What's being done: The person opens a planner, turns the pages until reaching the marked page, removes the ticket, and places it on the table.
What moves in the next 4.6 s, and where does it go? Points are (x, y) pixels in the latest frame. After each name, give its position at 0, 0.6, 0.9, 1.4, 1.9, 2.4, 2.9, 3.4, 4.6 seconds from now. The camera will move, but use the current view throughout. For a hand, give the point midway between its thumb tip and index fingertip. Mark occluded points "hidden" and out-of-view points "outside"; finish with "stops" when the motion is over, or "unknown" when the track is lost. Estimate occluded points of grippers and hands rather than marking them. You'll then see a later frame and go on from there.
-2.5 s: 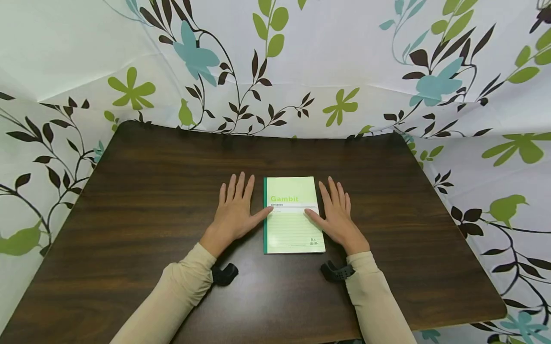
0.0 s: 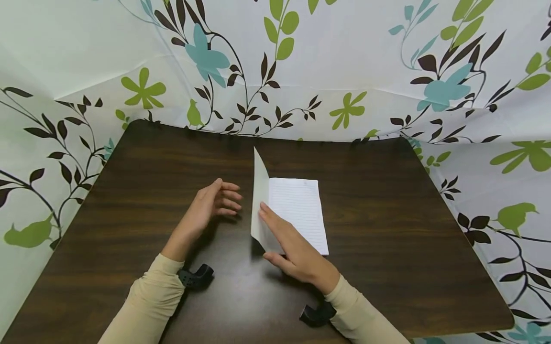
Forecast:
green notebook planner: (286, 210) (270, 211) stops
left hand: (227, 185) (228, 189) (219, 195) (214, 205) (213, 202) stops
right hand: (262, 233) (250, 242) (274, 224) (311, 203) (308, 205) (312, 205) (303, 201) (283, 221) (246, 228)

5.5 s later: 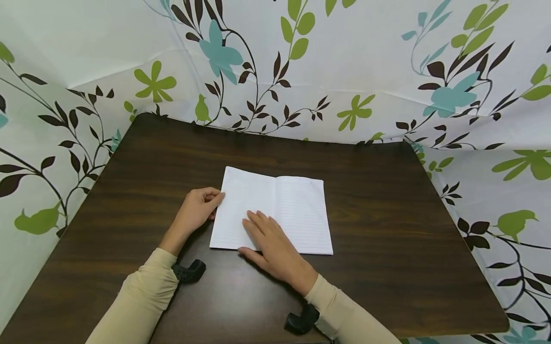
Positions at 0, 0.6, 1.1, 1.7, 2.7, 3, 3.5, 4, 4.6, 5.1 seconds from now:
right hand: (240, 235) (313, 199) (314, 200) (315, 201) (319, 191) (320, 190) (300, 211) (278, 232) (261, 232) (253, 240)

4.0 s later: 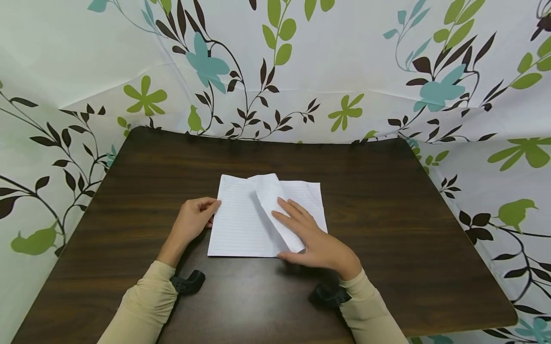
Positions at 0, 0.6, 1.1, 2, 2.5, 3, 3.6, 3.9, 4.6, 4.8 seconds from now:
right hand: (273, 236) (256, 237) (249, 246) (293, 211) (315, 202) (313, 206) (316, 198) (312, 197) (283, 228) (277, 235)

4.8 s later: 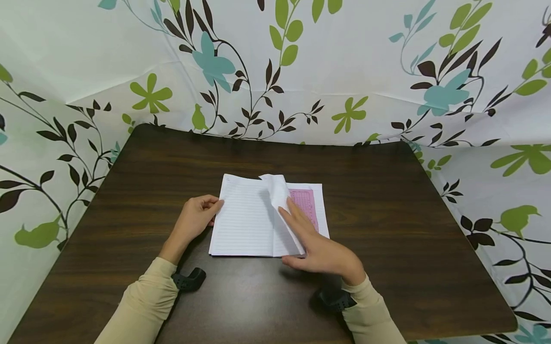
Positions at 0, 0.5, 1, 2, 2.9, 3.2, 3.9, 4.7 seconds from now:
pink paper ticket: (304, 207) (304, 207) (304, 207) (304, 207) (305, 219) (307, 217) (354, 214) (352, 218)
right hand: (279, 235) (266, 232) (243, 247) (303, 207) (312, 215) (316, 212) (366, 206) (348, 197)

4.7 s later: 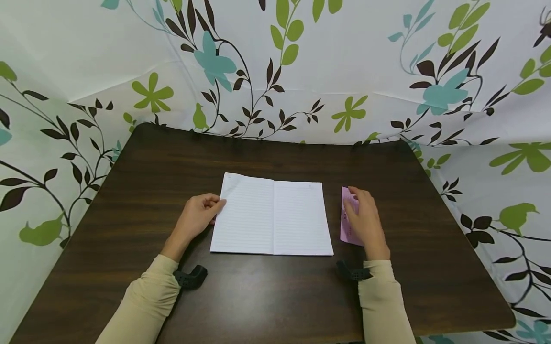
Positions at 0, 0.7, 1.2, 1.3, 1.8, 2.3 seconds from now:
green notebook planner: (273, 216) (273, 216) (278, 213) (281, 212) (305, 218) (301, 215)
left hand: (220, 204) (221, 202) (233, 187) (241, 184) (302, 177) (325, 201)
right hand: (348, 196) (324, 203) (325, 202) (324, 203) (325, 202) (344, 193)

